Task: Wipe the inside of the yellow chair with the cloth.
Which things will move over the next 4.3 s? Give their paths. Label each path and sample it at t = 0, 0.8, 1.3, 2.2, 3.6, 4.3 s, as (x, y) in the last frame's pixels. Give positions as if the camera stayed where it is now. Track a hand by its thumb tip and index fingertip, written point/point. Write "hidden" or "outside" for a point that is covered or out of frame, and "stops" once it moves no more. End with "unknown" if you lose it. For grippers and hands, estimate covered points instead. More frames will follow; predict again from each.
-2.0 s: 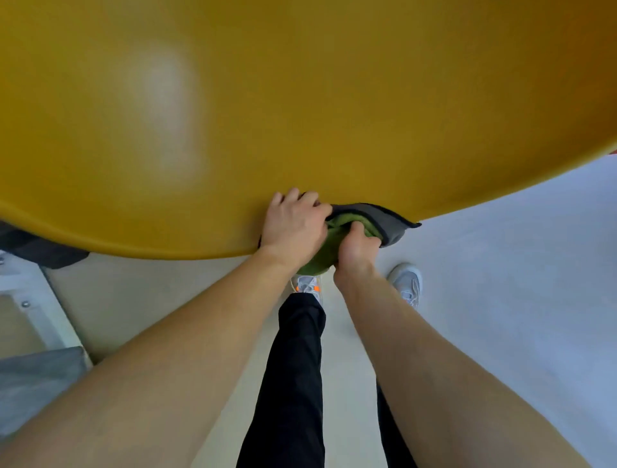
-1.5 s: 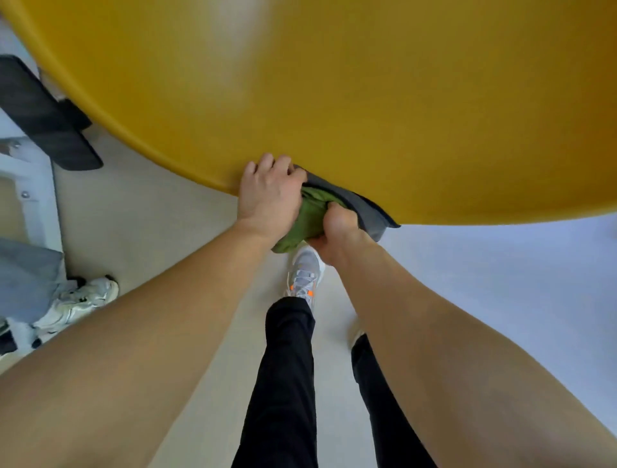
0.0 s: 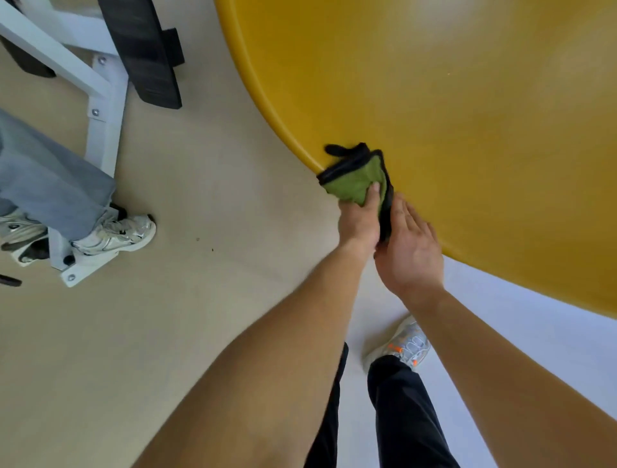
green and gray cloth: (357, 180) (289, 136) outside outside outside outside
left hand: (372, 184)/(359, 200) (287, 110)/(283, 118) outside outside outside outside
right hand: (386, 240)/(402, 195) (294, 38)/(309, 10) (331, 132)/(334, 110) outside outside outside

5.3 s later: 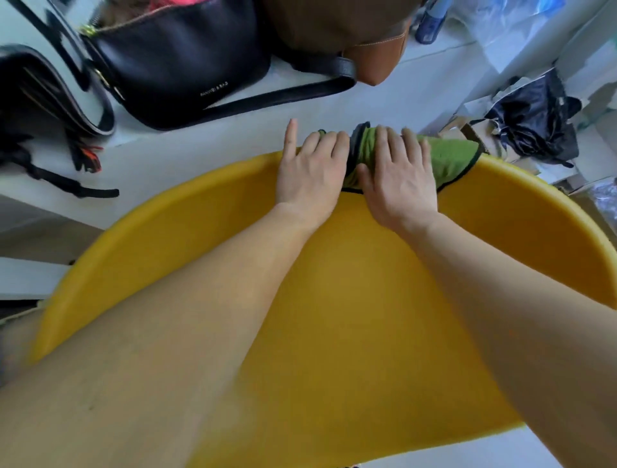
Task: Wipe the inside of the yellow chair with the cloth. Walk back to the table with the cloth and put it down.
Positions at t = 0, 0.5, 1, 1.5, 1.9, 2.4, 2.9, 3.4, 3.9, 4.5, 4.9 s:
green and gray cloth: (386, 156) (219, 193) (168, 249) outside hidden hidden hidden hidden hidden hidden hidden
left hand: (329, 161)/(340, 131) (151, 224)/(165, 211) (176, 357)/(164, 317) outside unknown
right hand: (362, 163)/(385, 128) (213, 238)/(210, 191) (218, 322)/(212, 317) unknown

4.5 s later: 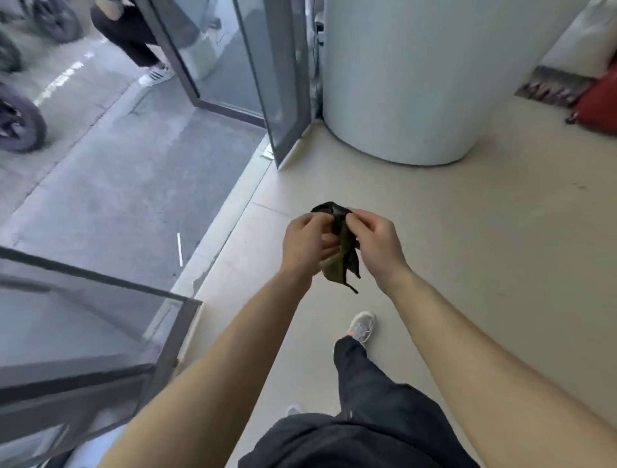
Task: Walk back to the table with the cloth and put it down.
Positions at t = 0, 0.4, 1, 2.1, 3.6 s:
green and gray cloth: (340, 246) (450, 133) outside outside outside
left hand: (332, 225)/(335, 227) (423, 132)/(427, 108) outside outside outside
right hand: (343, 217)/(334, 218) (466, 102)/(462, 98) outside outside outside

